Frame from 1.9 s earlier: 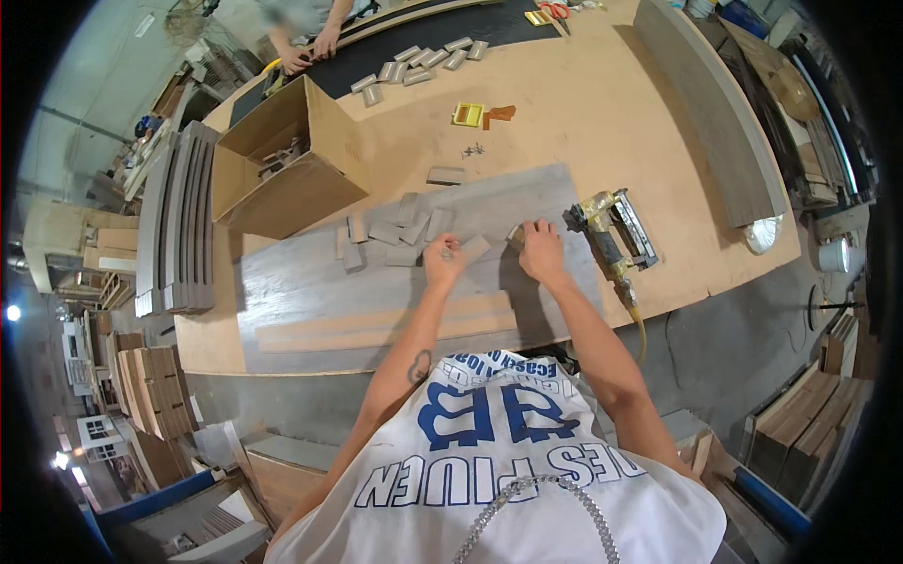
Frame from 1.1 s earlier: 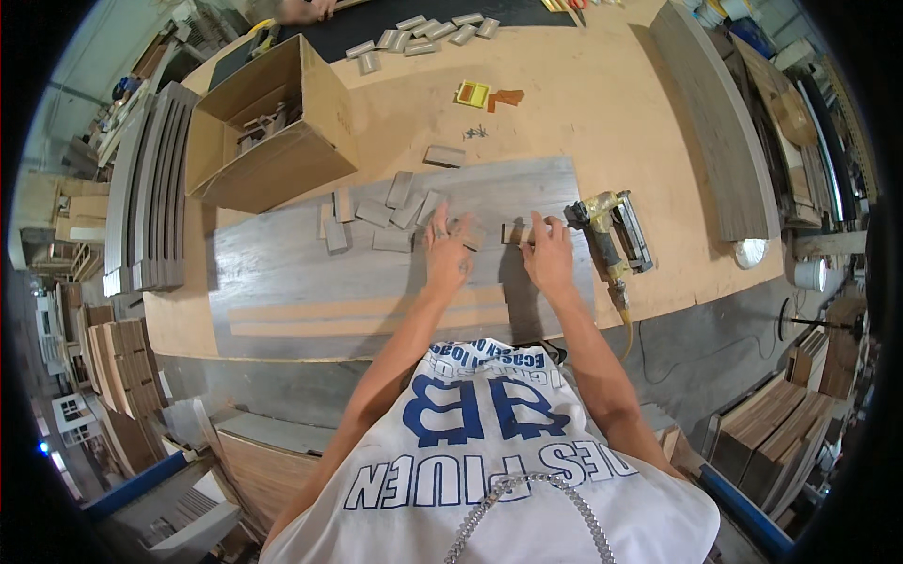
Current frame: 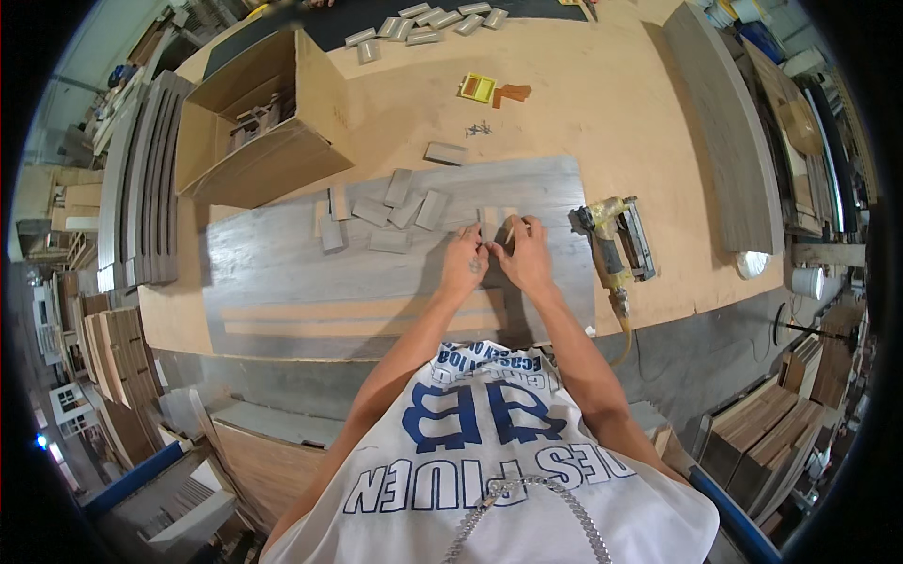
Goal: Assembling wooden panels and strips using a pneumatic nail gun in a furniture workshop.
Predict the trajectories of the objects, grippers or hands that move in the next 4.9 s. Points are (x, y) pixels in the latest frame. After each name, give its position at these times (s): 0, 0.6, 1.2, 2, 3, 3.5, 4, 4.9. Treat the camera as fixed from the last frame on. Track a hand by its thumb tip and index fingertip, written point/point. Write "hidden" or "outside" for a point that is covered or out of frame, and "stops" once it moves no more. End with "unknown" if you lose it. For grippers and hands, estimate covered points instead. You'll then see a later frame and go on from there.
small grey wooden block: (508, 223) (524, 189) (526, 197) hidden (529, 193) (545, 186) stops
small grey wooden block: (488, 223) (511, 187) (505, 190) (507, 192) (507, 193) (525, 187) stops
small grey wooden block: (432, 210) (421, 203) (485, 201) (489, 192) (488, 193) (505, 189) stops
small grey wooden block: (446, 154) (446, 154) (446, 154) (446, 154) (446, 154) (486, 175) (485, 197) (485, 197)
small grey wooden block: (398, 188) (398, 188) (398, 188) (398, 188) (398, 188) (398, 188) (398, 188) (436, 190)
left hand: (482, 246)/(479, 225) (448, 219)/(434, 200) (478, 200)/(471, 205) (490, 220)/(476, 179) (488, 206)/(486, 158) (489, 186)/(483, 179) (461, 193)/(454, 189) (438, 188)/(431, 179)
right hand: (497, 246)/(512, 218) (511, 209)/(533, 182) (516, 221)/(529, 186) (522, 220)/(509, 172) (523, 223)/(529, 170) (512, 242)/(536, 209) (555, 209)/(563, 194) (545, 209)/(557, 189)

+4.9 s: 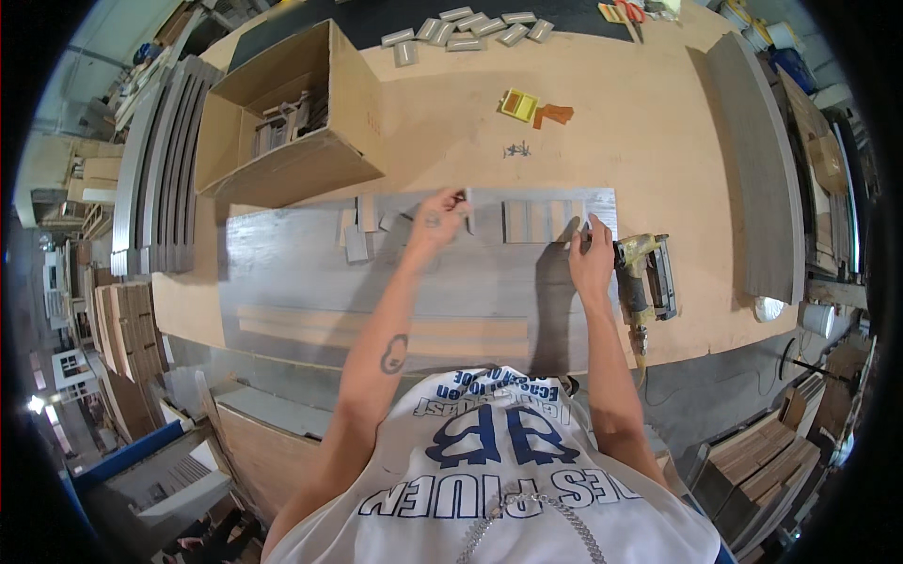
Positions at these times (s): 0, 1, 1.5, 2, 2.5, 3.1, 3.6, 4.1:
small grey wooden block: (466, 210) (470, 214) (493, 220) stops
small grey wooden block: (432, 229) (432, 229) (432, 214) (470, 220) stops
small grey wooden block: (397, 226) (397, 226) (397, 226) (397, 226) (388, 220) (459, 195) (447, 173) (436, 217)
left hand: (467, 208)/(460, 197) (482, 230)/(471, 207) (462, 220)/(442, 195) (445, 218)/(435, 202) (428, 225)/(401, 204) (411, 219)/(408, 214) (469, 188)/(450, 172) (441, 222)/(426, 210)
right hand: (573, 237)/(586, 218) (586, 257)/(600, 237) (583, 265)/(597, 242) stops

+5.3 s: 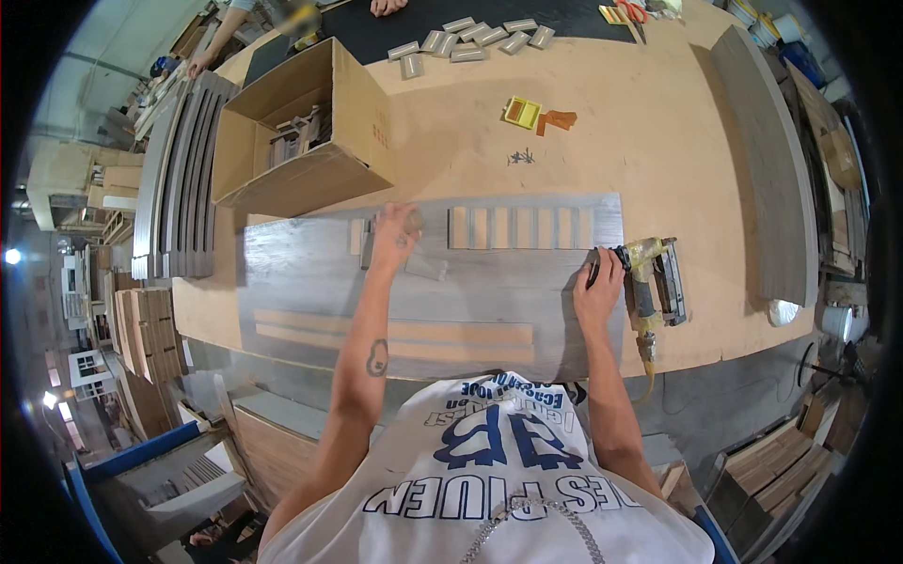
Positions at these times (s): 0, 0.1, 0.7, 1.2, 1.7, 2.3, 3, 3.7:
small grey wooden block: (411, 221) (418, 227) (426, 224) (440, 227) stops
left hand: (417, 235)/(413, 209) (422, 247)/(422, 219) (436, 220)/(408, 211) (443, 233)/(429, 218) (441, 224)/(425, 219) (439, 234)/(427, 232) (538, 552)/(573, 533) (497, 533)/(525, 519)
right hand: (590, 267)/(603, 248) (593, 269)/(606, 251) (592, 268)/(606, 250) (591, 268)/(604, 250) (586, 256)/(602, 239) (603, 231)/(620, 215) (479, 299)/(480, 279) (400, 322)/(385, 287)

